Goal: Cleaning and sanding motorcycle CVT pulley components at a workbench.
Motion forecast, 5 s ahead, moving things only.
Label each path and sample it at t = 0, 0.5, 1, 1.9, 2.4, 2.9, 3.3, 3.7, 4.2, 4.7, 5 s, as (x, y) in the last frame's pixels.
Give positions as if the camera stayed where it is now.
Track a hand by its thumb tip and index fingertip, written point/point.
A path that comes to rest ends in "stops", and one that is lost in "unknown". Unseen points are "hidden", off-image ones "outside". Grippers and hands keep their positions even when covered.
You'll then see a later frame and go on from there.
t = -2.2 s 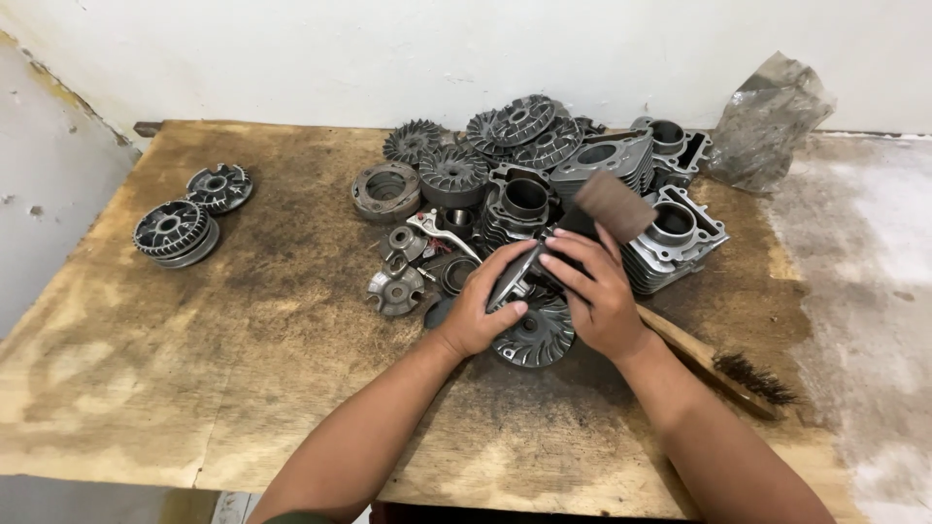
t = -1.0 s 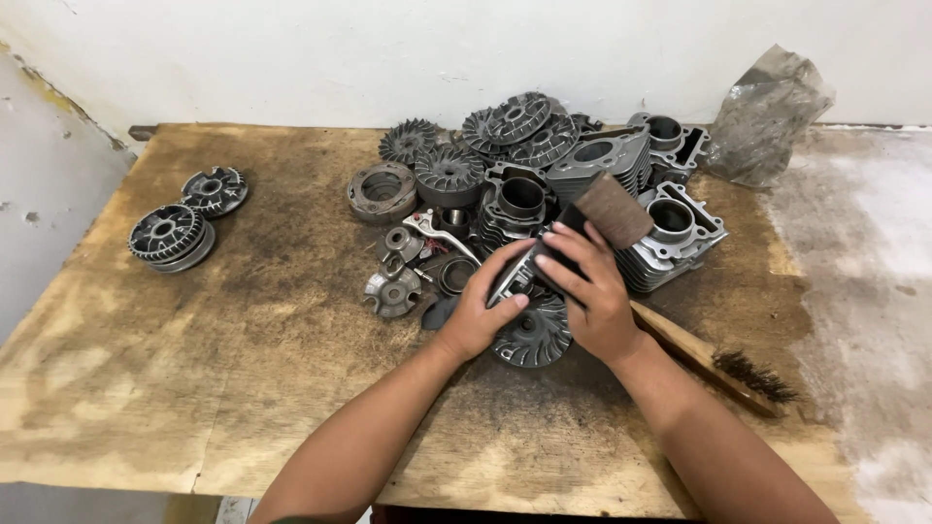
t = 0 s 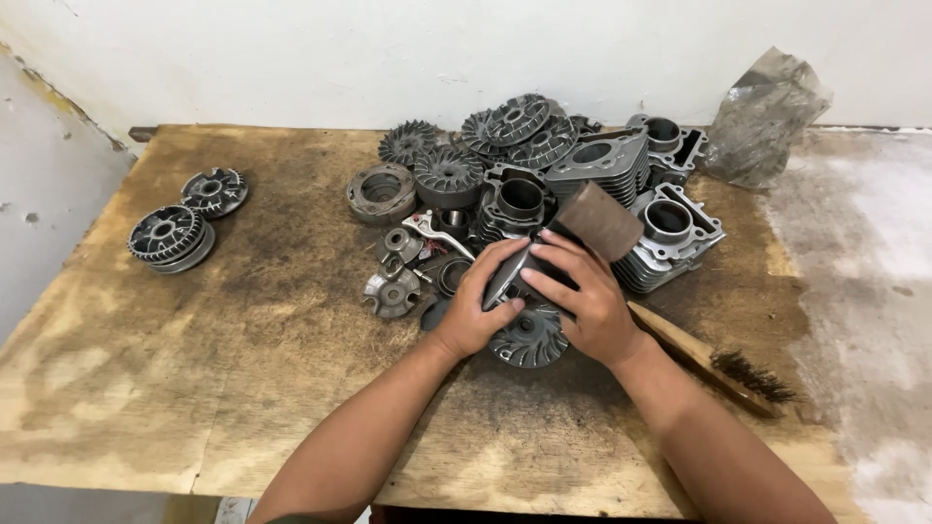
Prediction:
curled brown and black sandpaper: (585, 234) (570, 242) (583, 233) (581, 231) (574, 235) (583, 233) (587, 233) (606, 231) (582, 243) (627, 223) (599, 233)
left hand: (525, 306)/(527, 245) (524, 304)/(526, 244) (526, 306)/(527, 246) (524, 310)/(524, 246) (521, 309)/(521, 246) (523, 312)/(524, 249) (525, 310)/(524, 246) (522, 307)/(519, 241) (524, 308)/(520, 244) (522, 308)/(523, 241) (478, 258)/(504, 236)
right hand: (551, 284)/(516, 275) (539, 297)/(505, 291) (545, 290)/(513, 281) (556, 272)/(522, 264) (545, 284)/(513, 277) (548, 279)/(521, 268) (556, 272)/(526, 261) (563, 267)/(536, 254) (546, 286)/(515, 279) (575, 260)/(550, 241) (567, 266)/(528, 249)

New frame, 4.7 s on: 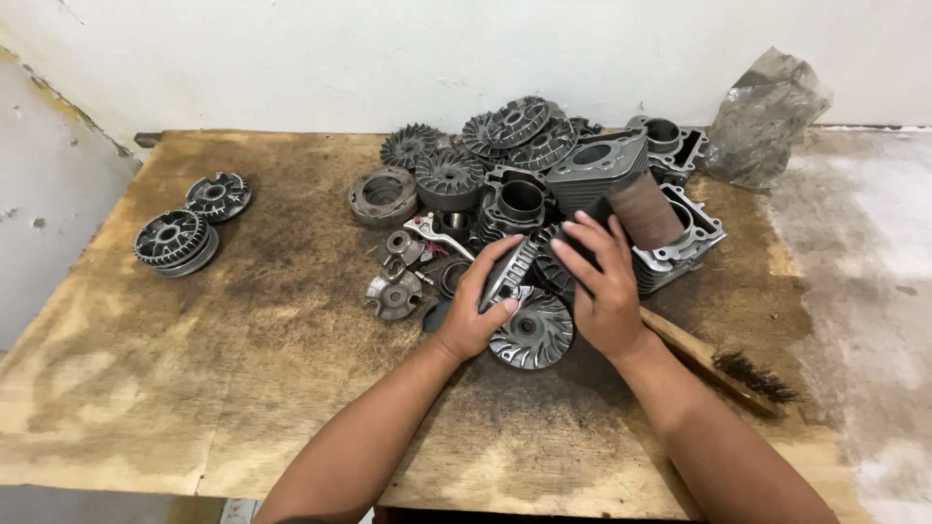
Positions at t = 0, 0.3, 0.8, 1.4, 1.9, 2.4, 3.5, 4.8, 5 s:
grey finned metal CVT pulley: (508, 274) (503, 265) (503, 264) (511, 272) (506, 271) (512, 276) (508, 283) stops
curled brown and black sandpaper: (628, 223) (600, 233) (595, 234) (613, 231) (596, 218) (595, 231) (578, 246) (589, 259) (585, 252)
left hand: (523, 308)/(524, 241) (479, 258)/(506, 236) (493, 272)/(500, 229) (493, 264)/(523, 226) (518, 286)/(522, 236) (528, 309)/(527, 242) (526, 313)/(525, 245) stops
right hand: (576, 259)/(551, 241) (568, 266)/(529, 249) (574, 284)/(526, 248) (578, 266)/(538, 247) (571, 261)/(533, 254) (558, 273)/(527, 262) (550, 303)/(520, 292) (551, 313)/(521, 303) (545, 316)/(516, 305)

